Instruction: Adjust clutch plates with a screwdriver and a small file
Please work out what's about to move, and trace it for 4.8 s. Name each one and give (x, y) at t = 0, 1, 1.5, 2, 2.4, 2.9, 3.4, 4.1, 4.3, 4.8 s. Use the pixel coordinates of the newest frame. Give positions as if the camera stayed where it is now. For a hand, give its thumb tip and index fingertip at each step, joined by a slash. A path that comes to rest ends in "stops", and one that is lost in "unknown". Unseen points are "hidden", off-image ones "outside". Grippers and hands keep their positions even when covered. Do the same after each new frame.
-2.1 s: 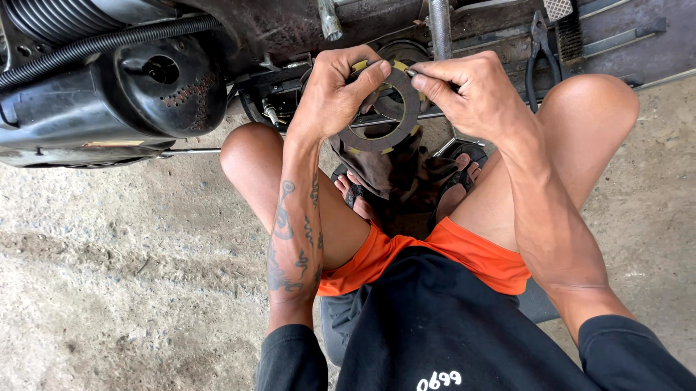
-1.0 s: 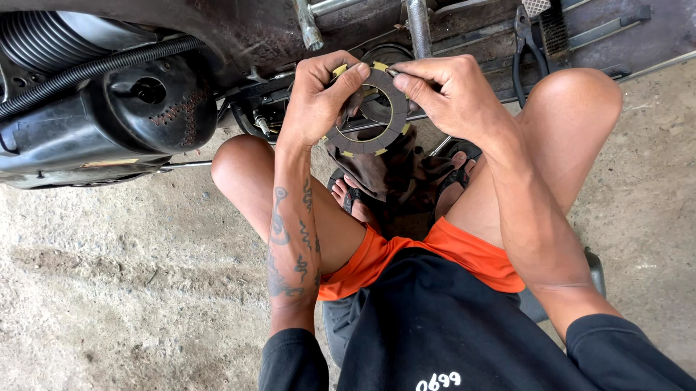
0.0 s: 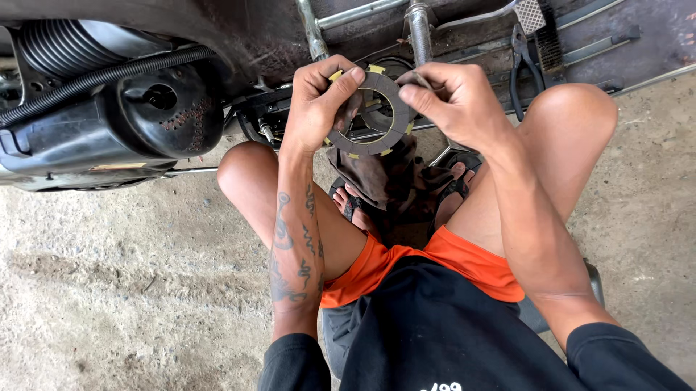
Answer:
blue-handled screwdriver: (433, 91) (436, 79) (434, 83) (439, 94) (439, 94) (433, 91) (445, 112) (455, 114) (452, 102) (441, 83)
left hand: (360, 69)/(366, 88) (364, 70)/(367, 84) (372, 74)/(372, 88) (380, 85)/(377, 102) (377, 84)/(376, 99) (367, 75)/(369, 91) (377, 81)/(382, 89) (365, 66)/(368, 79) (363, 65)/(369, 80) (378, 77)/(379, 93)
right hand: (401, 92)/(399, 94) (409, 74)/(406, 84) (405, 79)/(400, 87) (407, 91)/(407, 99) (406, 92)/(403, 99) (422, 58)/(408, 79) (395, 84)/(403, 93) (427, 50)/(416, 66) (447, 52)/(433, 65) (410, 77)/(404, 74)

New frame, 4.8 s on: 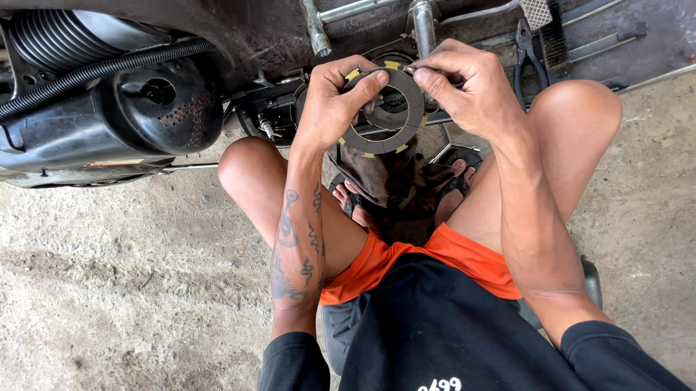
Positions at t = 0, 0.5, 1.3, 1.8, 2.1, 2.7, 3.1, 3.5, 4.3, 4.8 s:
clutch friction plate with yellow tabs: (381, 111) (381, 118) (378, 121) (382, 98) (380, 111) (376, 117) (375, 124) (376, 123) (380, 88) (381, 94)
blue-handled screwdriver: (448, 79) (446, 88) (452, 82) (453, 92) (445, 75) (441, 88) (442, 95) (448, 83) (460, 98) (469, 92)
left hand: (384, 72)/(384, 88) (390, 80)/(389, 96) (390, 85)/(384, 101) (376, 62)/(377, 76) (377, 73)/(378, 87) (384, 80)/(378, 96) (389, 86)/(382, 104) (384, 83)/(376, 101) (357, 54)/(365, 65) (362, 59)/(367, 73)
right hand: (417, 73)/(409, 69) (414, 82)/(407, 85) (415, 79)/(411, 78) (409, 68)/(420, 77) (428, 59)/(419, 69) (410, 88)/(402, 79) (409, 97)/(411, 103) (415, 79)/(409, 77) (418, 73)/(411, 69) (469, 42)/(460, 44)

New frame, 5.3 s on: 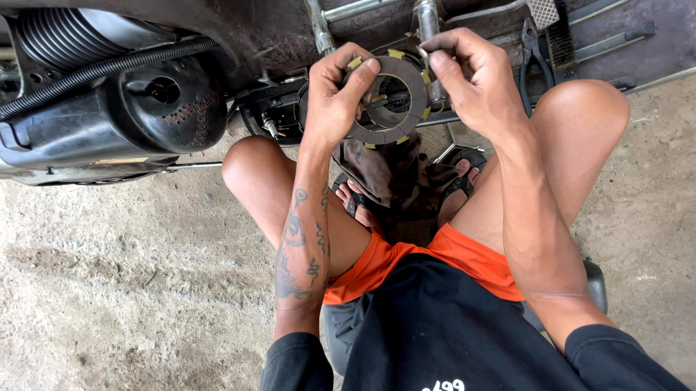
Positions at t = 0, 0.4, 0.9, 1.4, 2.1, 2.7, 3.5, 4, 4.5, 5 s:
clutch friction plate with yellow tabs: (384, 100) (382, 101) (383, 105) (378, 119) (393, 101) (385, 100) (379, 104) (380, 105) (377, 116) (388, 117)
blue-handled screwdriver: (457, 72) (454, 74) (456, 78) (453, 89) (453, 76) (458, 71) (453, 81) (451, 79) (449, 88) (445, 88)
left hand: (373, 61)/(376, 78) (376, 64)/(375, 82) (381, 66)/(381, 85) (382, 79)/(377, 99) (386, 71)/(383, 82) (376, 66)/(376, 84) (376, 70)/(378, 84) (378, 70)/(378, 86) (380, 78)/(379, 97) (393, 81)/(384, 104)
right hand: (435, 55)/(424, 49) (422, 73)/(411, 59) (423, 77)/(414, 64) (416, 91)/(407, 87) (414, 71)/(416, 79) (425, 66)/(416, 34) (418, 81)/(409, 61) (416, 77)/(410, 61) (414, 89)/(407, 75) (406, 83)/(411, 87)

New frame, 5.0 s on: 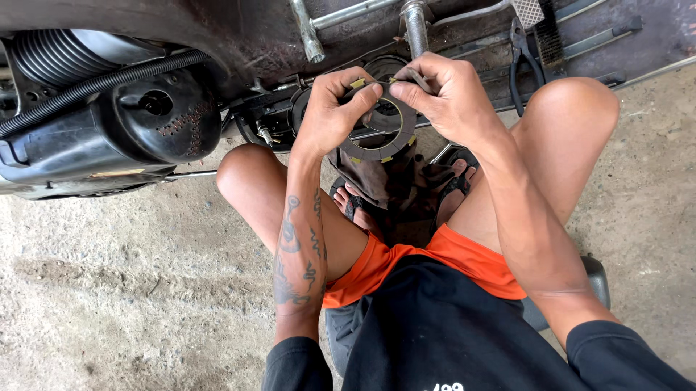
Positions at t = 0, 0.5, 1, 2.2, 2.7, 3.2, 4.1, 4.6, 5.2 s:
clutch friction plate with yellow tabs: (376, 121) (372, 97) (374, 107) (387, 77) (361, 80) (350, 84) (352, 53) (369, 48) (355, 54)
blue-handled screwdriver: (432, 90) (451, 105) (442, 77) (458, 95) (476, 97) (471, 87) (462, 66) stops
left hand: (380, 85)/(372, 108) (356, 64)/(354, 94) (364, 70)/(358, 96) (354, 65)/(369, 65) (335, 53)/(352, 55) (317, 68)/(329, 63) (309, 30)/(330, 24) (329, 16)/(349, 14) (315, 27)/(334, 26)
right hand: (393, 87)/(398, 90) (409, 54)/(415, 57) (413, 72)/(407, 71) (424, 54)/(425, 59) (479, 27)/(470, 35) unknown

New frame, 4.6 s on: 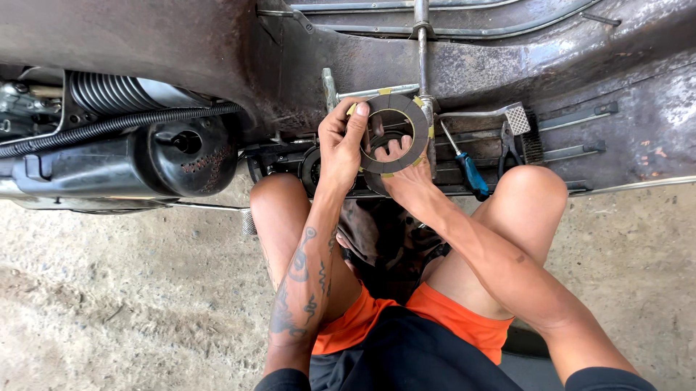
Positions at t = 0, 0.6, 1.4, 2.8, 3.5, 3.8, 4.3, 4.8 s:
clutch friction plate with yellow tabs: (388, 134) (376, 138) (407, 124) (418, 132) (414, 132) (414, 141) (413, 123) (412, 121)
small flat gray file: hidden hidden (454, 90) (446, 103) (438, 107) stops
left hand: (359, 104)/(375, 104) (346, 111)/(362, 112) (388, 101)/(400, 96) (429, 116)/(431, 99) (430, 123)/(426, 111) (417, 116)/(423, 113) (417, 118)/(426, 103) (424, 122)/(424, 95)
right hand: (384, 163)/(385, 154) (376, 167)/(373, 160) (446, 95)/(453, 97) (444, 107)/(451, 97) (442, 110)/(448, 101) (440, 109)/(443, 98) (449, 107)/(439, 104) (436, 109)/(439, 104)

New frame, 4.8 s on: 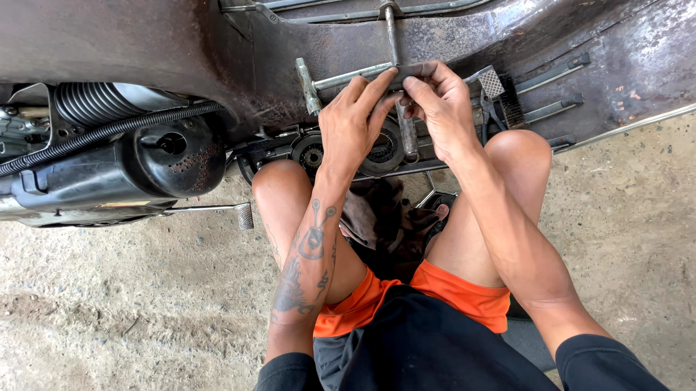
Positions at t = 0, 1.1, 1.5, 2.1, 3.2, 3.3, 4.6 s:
clutch friction plate with yellow tabs: (383, 96) (375, 103) (372, 109) (372, 100) stops
small flat gray file: (403, 75) (398, 75) (393, 80) (394, 79) (397, 86) (396, 88) (396, 94)
left hand: (395, 95)/(390, 68) (377, 87)/(376, 73) (374, 88)/(377, 75) (375, 91)/(371, 84) (383, 93)/(381, 93) (381, 92)/(379, 93) (384, 97)/(383, 98)

